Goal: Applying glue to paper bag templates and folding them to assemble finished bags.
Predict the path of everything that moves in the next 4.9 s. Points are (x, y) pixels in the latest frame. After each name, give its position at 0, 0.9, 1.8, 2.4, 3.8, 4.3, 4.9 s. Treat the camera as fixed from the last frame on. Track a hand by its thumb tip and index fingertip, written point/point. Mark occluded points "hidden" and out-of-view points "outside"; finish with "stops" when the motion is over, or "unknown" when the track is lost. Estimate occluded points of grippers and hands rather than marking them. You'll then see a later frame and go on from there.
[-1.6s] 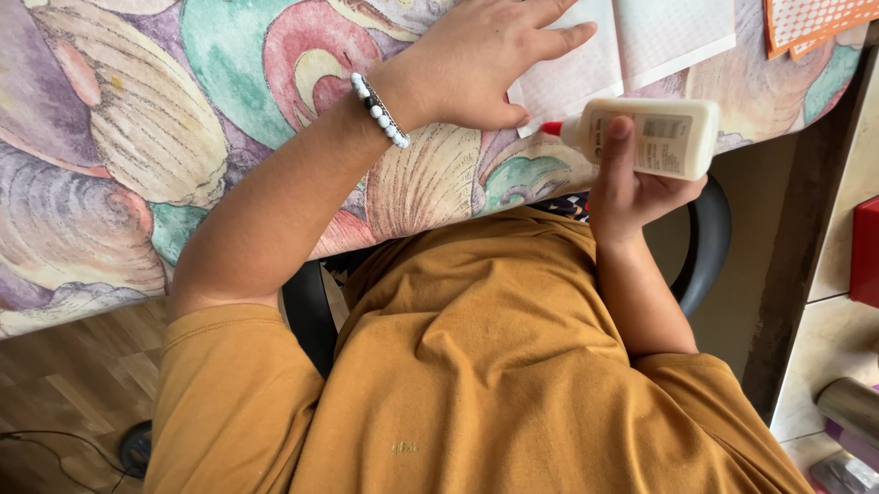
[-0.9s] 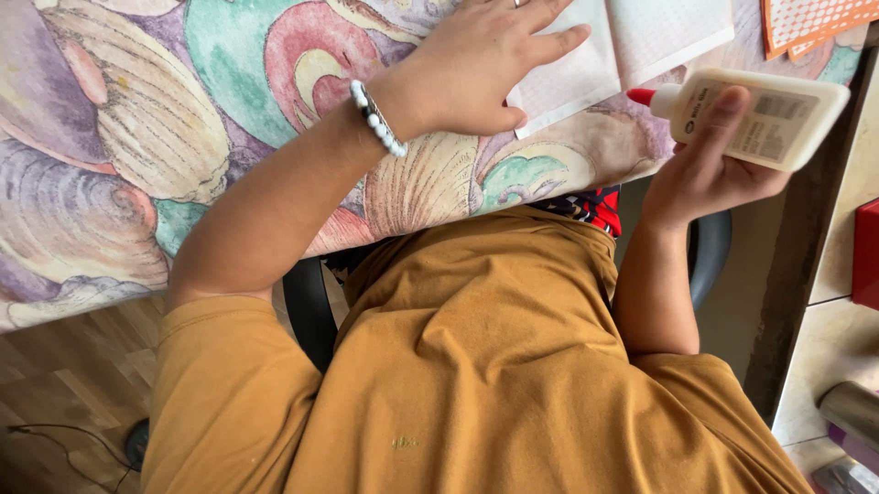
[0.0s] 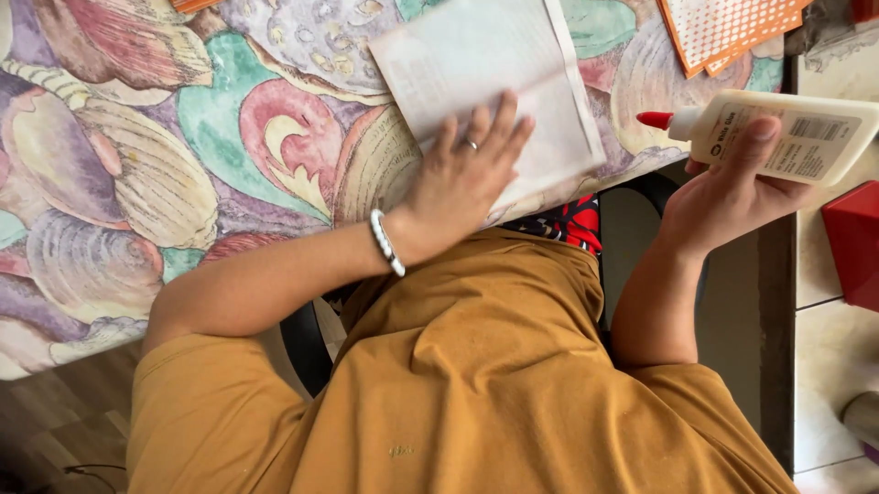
white glue bottle with red tip: (773, 137) (545, 205) (587, 186) (607, 181) (630, 164) (602, 177) (705, 136)
orange and white paper bag template: (488, 96) (496, 104) (501, 105) (499, 107) (502, 110) stops
left hand: (510, 173)/(528, 116) (461, 191)/(482, 132) stops
right hand: (766, 127)/(804, 126) (510, 206)/(571, 202) (562, 181)/(635, 198) (579, 173)/(653, 187) (610, 146)/(651, 141) (579, 163)/(613, 160) (682, 114)/(740, 113)

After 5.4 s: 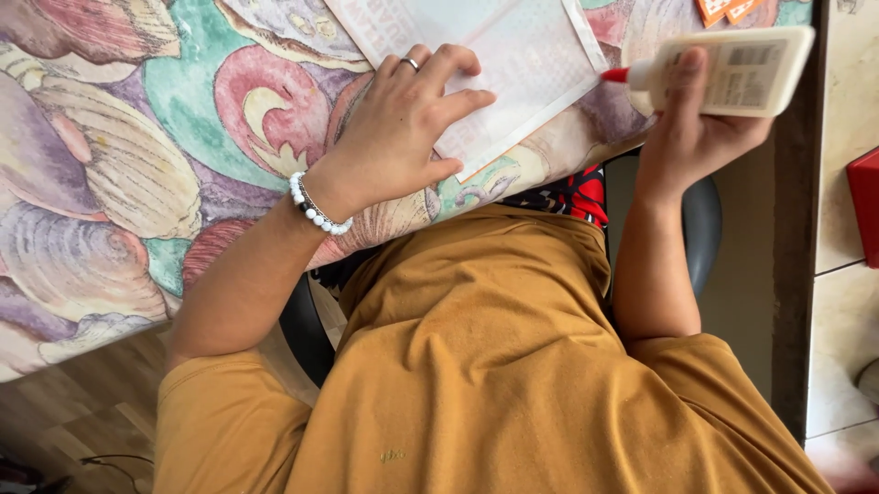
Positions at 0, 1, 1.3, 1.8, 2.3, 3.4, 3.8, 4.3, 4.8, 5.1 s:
white glue bottle with red tip: (718, 73) (762, 89) stops
orange and white paper bag template: (494, 62) (457, 95) (504, 138) (503, 143) (516, 122) (399, 100) (404, 94) (456, 76) (455, 68) (469, 76)
left hand: (458, 165)/(486, 100) (378, 74)/outside (442, 198)/(444, 148) (467, 159)/(456, 90) (469, 175)/(437, 113) (389, 95)/(374, 83) (286, 94)/(258, 59) (319, 71)/(317, 54) (267, 65)/(278, 47) (270, 67)/(279, 49)
right hand: (701, 54)/(745, 49) (741, 102)/(836, 95) (790, 157)/(835, 154) (676, 141)/(765, 84) (561, 87)/outside (407, 75)/(428, 60) (482, 50)/outside (574, 66)/outside (615, 2)/outside (640, 0)/outside

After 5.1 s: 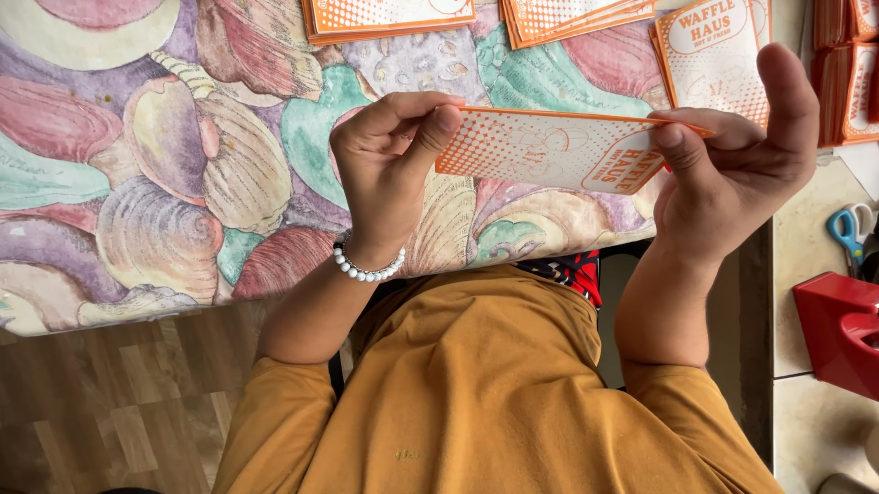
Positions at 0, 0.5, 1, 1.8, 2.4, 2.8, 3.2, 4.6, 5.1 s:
orange and white paper bag template: (556, 148) (549, 136) (550, 120) (542, 115) (616, 88) (741, 70) (730, 62) hidden hidden
thin pile of orange and white paper bags: (711, 62) (711, 62) (711, 62) (711, 62) (711, 62) (711, 62) (744, 89) (776, 31) (740, 50)
left hand: (454, 113)/(455, 105) (455, 107)/(458, 91) (480, 112)/(473, 104) (467, 88)/(462, 88) (505, 115)/(510, 116) (669, 70)/(632, 80) (728, 74)/(706, 47) (732, 63)/outside (544, 39)/outside
right hand: (663, 130)/(775, 63) (649, 119)/(747, 58) (572, 131)/(614, 72) (670, 113)/(711, 39) (606, 157)/(641, 88) (742, 92)/outside (717, 83)/(797, 28) (763, 80)/(790, 25) (742, 86)/(749, 41)

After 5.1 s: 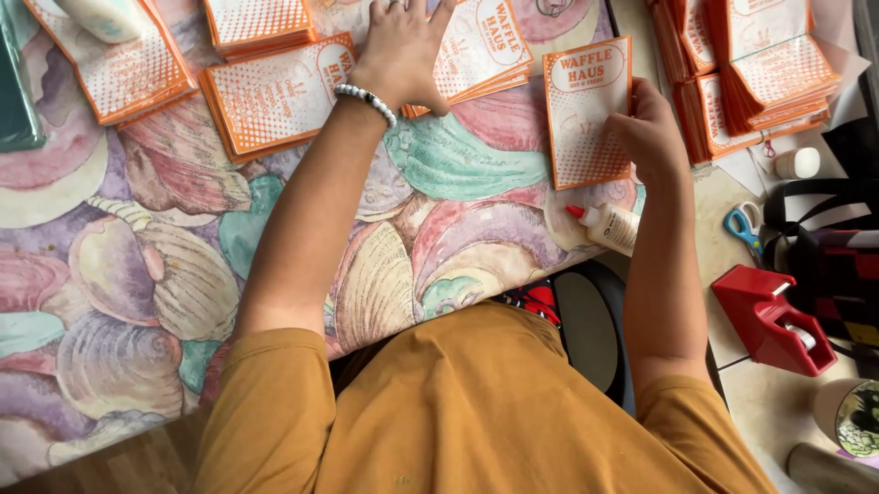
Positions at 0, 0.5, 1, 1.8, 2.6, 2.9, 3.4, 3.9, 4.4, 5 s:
thin pile of orange and white paper bags: (591, 114) (630, 61) (519, 57) (451, 57) hidden hidden hidden hidden hidden hidden
stack of orange and white paper bags: (474, 52) (474, 52) (474, 52) (474, 52) (473, 66) (489, 90) (466, 65) (459, 65) (463, 69) (453, 62)
left hand: (441, 115)/outside (466, 17)/(485, 33) (437, 71)/(418, 35) (395, 45)/(394, 23) (462, 93)/outside (428, 149)/(461, 83) (421, 82)/(411, 60) (410, 74)/(403, 71) (434, 134)/outside (429, 115)/outside
right hand: (612, 130)/(608, 93) (633, 49)/(632, 7) (550, 10)/outside (500, 65)/(529, 10) (521, 84)/(525, 31) (533, 93)/(534, 48) (522, 80)/outside (505, 57)/(509, 21) (491, 67)/outside (474, 114)/outside

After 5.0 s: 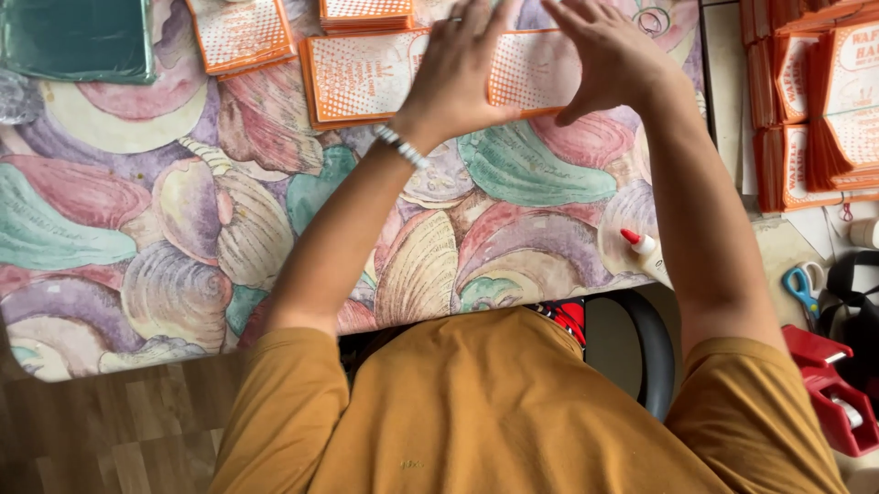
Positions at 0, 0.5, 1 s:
left hand: (509, 119)/outside (343, 143)/(274, 59) (343, 127)/(277, 58)
right hand: (554, 126)/outside (413, 134)/(402, 23) (415, 88)/(402, 34)

